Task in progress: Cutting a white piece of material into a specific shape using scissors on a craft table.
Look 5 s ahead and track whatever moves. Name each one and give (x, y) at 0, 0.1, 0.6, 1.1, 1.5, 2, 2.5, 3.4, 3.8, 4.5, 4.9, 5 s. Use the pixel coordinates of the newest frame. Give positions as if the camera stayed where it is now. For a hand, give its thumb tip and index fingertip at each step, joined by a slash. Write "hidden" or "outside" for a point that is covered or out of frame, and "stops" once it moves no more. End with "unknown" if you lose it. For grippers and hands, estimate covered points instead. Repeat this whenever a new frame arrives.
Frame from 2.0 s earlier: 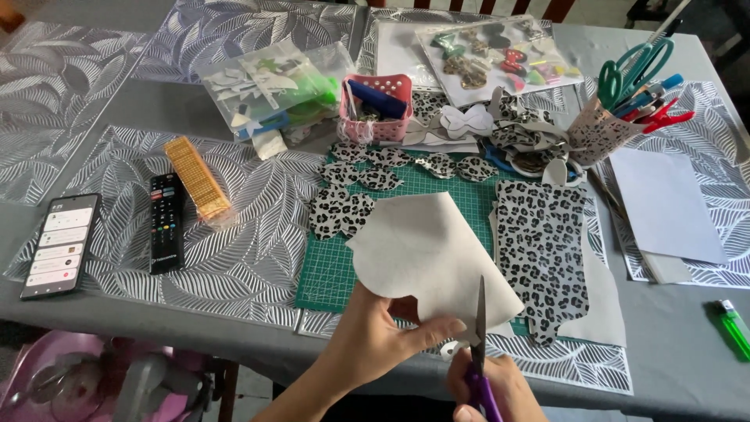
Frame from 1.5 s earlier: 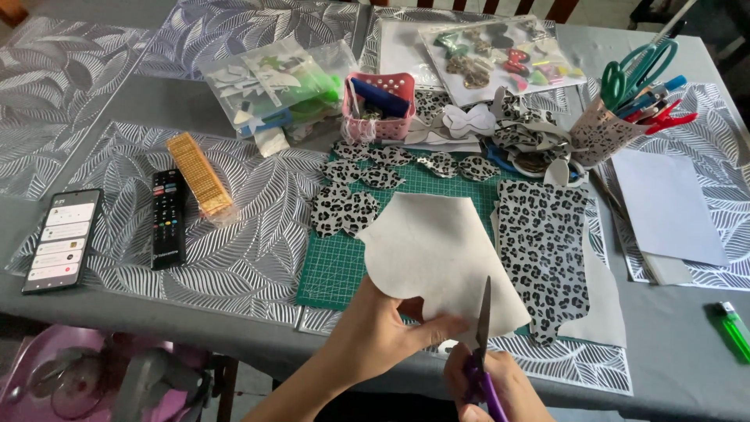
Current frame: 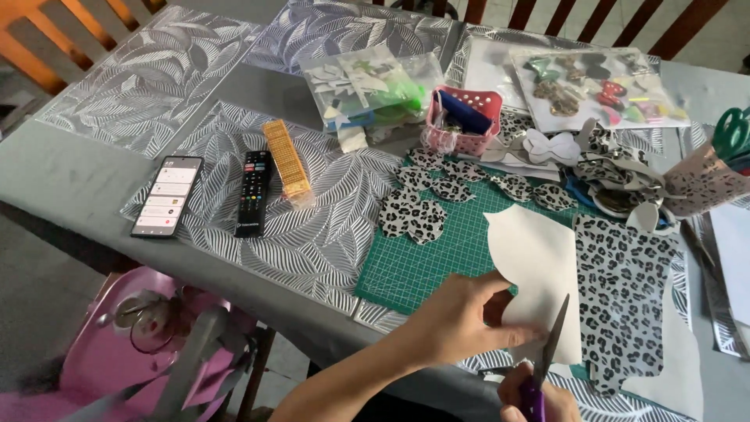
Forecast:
purple-handled scissors: (539, 373) (540, 372) (544, 371) (538, 372) (533, 377) (530, 379) (529, 380) (531, 378) (530, 374) (523, 364) stops
white-backed leopard-print sheet: (539, 275) (540, 276) (532, 268) (523, 268) (516, 271) (517, 275) (521, 279) (530, 289) (533, 285) (543, 286) stops
left hand: (537, 339)/(507, 321) (538, 340)/(510, 320) (532, 334)/(515, 322) (526, 329)/(507, 326) (525, 338)/(512, 316) (522, 340)/(511, 317) (517, 344)/(506, 327) (522, 348)/(508, 340) (522, 342)/(516, 318) (516, 344)/(489, 324) (516, 351)/(476, 329) (514, 351)/(479, 328)
right hand: (504, 399)/(511, 414) (504, 395)/(511, 413) (503, 394)/(521, 409) (500, 404)/(511, 409) (499, 410)/(507, 414) (502, 414)/(505, 411) (503, 420)/outside outside (516, 420)/outside (515, 402)/(491, 405) (510, 407)/(497, 420) (510, 409)/(501, 421)

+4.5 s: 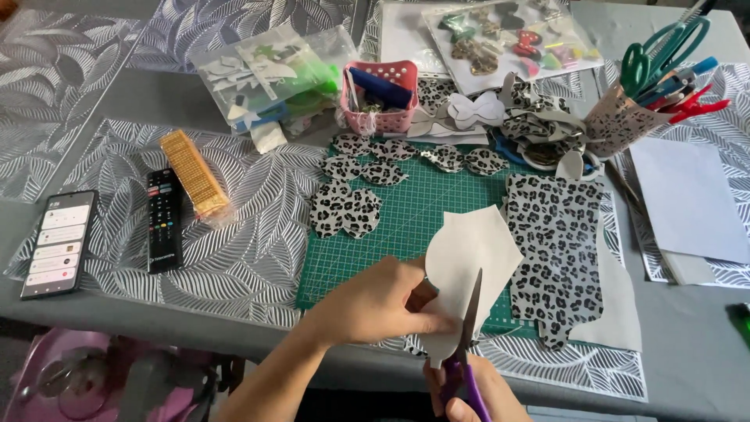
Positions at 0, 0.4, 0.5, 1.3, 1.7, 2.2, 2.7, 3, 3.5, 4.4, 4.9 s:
purple-handled scissors: (462, 351) (463, 353) (463, 353) (465, 344) (465, 345) (466, 350) (471, 355) (472, 360) stops
white-backed leopard-print sheet: (471, 265) (472, 267) (472, 267) (476, 256) (483, 260) (493, 268) (494, 274) (488, 280) (491, 291) (487, 292) (481, 289)
left hand: (453, 331)/(424, 315) (453, 338)/(410, 325) (452, 339)/(414, 323) (449, 314)/(443, 329) (448, 312)/(432, 334) (445, 313)/(426, 335) (444, 319)/(432, 340) (446, 316)/(431, 340) (453, 324)/(442, 344) (454, 326)/(451, 342) (456, 317)/(455, 325)
right hand: (452, 399)/(439, 397) (448, 405)/(447, 410) (449, 407)/(452, 410) (438, 393)/(432, 381) (439, 396)/(441, 389) (447, 405)/(456, 394) (453, 412)/(470, 404) (453, 416)/(468, 409) (458, 415)/(473, 404) (453, 416)/(477, 404) (455, 415)/(471, 410)

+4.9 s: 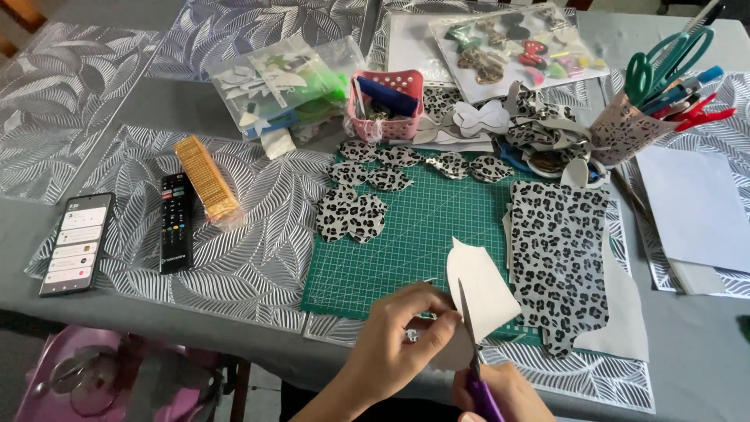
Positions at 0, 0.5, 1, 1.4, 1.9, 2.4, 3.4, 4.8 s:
white-backed leopard-print sheet: (480, 291) (462, 282) (466, 282) (463, 283) (474, 282) (463, 284) (462, 286) (475, 298)
left hand: (456, 317)/(455, 326) (456, 323)/(463, 331) (458, 326)/(470, 331) (456, 317)/(464, 311) (450, 305)/(465, 293) (447, 313)/(462, 295) (447, 316)/(464, 291) (463, 319)/(463, 349)
right hand: (454, 415)/(472, 412) (437, 401)/(442, 400) (436, 399)/(454, 407) (436, 407)/(460, 414) (433, 405)/(448, 402) (440, 402)/(429, 384) (438, 404)/(435, 351) (448, 393)/(445, 387)

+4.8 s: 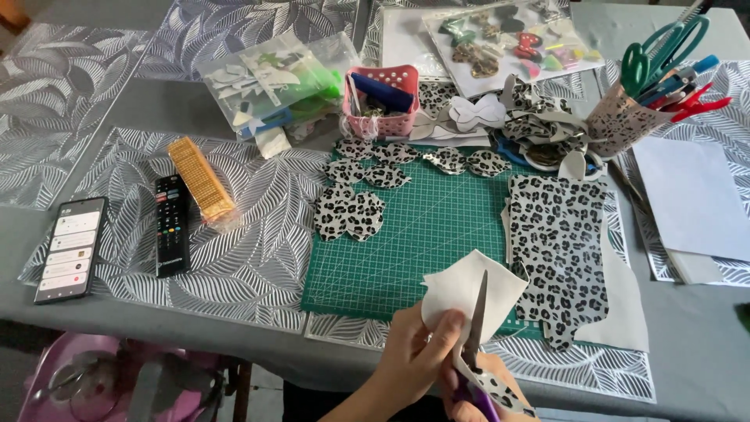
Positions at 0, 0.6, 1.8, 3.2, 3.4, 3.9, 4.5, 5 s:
white-backed leopard-print sheet: (473, 295) (476, 299) (479, 315) (488, 326) (486, 323) (486, 324) (483, 321) (488, 314)
leopard-print bow cutout: (455, 355) (453, 353) (448, 358) (444, 373) (444, 373) (445, 374) (446, 372) (459, 373)
left hand: (462, 316)/(463, 347) (453, 314)/(460, 343) (453, 316)/(457, 342) (458, 331)/(461, 348) (457, 332)/(477, 335) (459, 332)/(480, 334) (455, 318)/(457, 327) (462, 320)/(472, 325)
right hand: (449, 390)/(445, 384) (447, 399)/(457, 391) (449, 401)/(437, 376) (456, 410)/(435, 369) (456, 405)/(439, 387) (459, 409)/(463, 402) (455, 396)/(463, 398) (446, 385)/(457, 389)

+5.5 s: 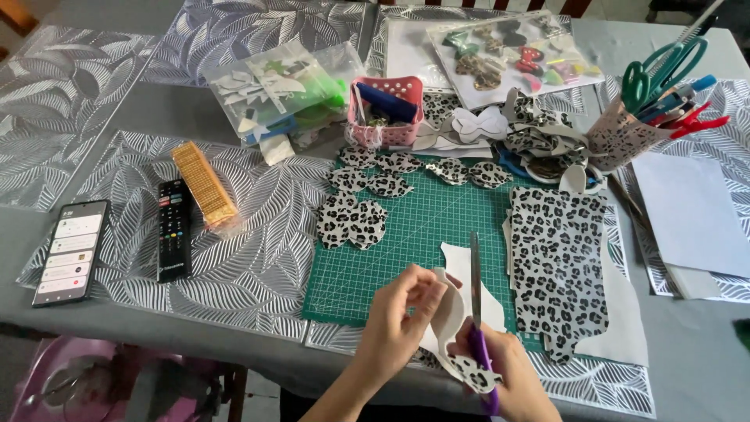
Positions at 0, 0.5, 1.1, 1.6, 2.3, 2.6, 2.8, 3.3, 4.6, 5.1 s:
purple-handled scissors: (477, 325) (495, 348) (482, 347) (483, 349) (492, 323) (492, 318) stops
leopard-print bow cutout: (448, 340) (437, 310) (439, 315) (439, 315) (411, 324) (461, 308) (472, 246) (475, 172) stops
left hand: (443, 292)/(449, 292) (462, 304)/(461, 304) (461, 314)/(464, 316) (461, 314)/(464, 316) (422, 305)/(417, 314) (462, 289)/(450, 291) (460, 242)/(455, 239) (439, 175)/(448, 169) (329, 373)/(340, 351) (376, 354)/(385, 339)
right hand: (451, 363)/(467, 364) (484, 405)/(490, 398) (463, 395)/(479, 394) (460, 393)/(478, 396) (499, 367)/(493, 319) (479, 312)/(471, 283) (501, 248)/(494, 234) (519, 177)/(503, 173) (562, 129)/(562, 119) (529, 352)/(523, 326)

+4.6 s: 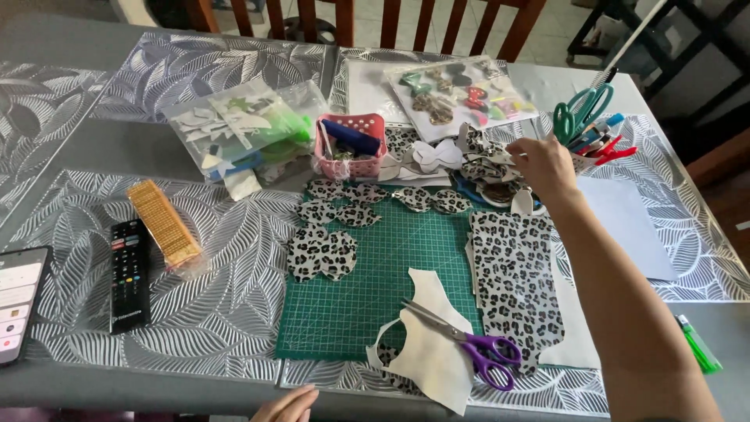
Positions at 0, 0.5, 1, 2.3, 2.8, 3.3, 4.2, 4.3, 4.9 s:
purple-handled scissors: (462, 338) (464, 335) (481, 325) (556, 385) (528, 354) (522, 308) (467, 379) stops
white-backed leopard-print sheet: (434, 342) (434, 342) (434, 342) (431, 327) (397, 337) (409, 337) (412, 353) stops
left hand: (306, 412)/(317, 387) (358, 384)/(366, 368) (388, 337)/(393, 319) (428, 318)/(430, 316) (443, 347)/(423, 317) (452, 339)/(441, 313) (459, 337)/(474, 334) (460, 337)/(475, 323) (454, 339)/(470, 353)
right hand: (511, 158)/(510, 149) (501, 366)/(493, 341) (507, 377)/(502, 325) (517, 409)/(513, 398) (479, 374)/(495, 365) (476, 337)/(488, 323) outside/(427, 385) outside/(426, 377) outside/(433, 398)

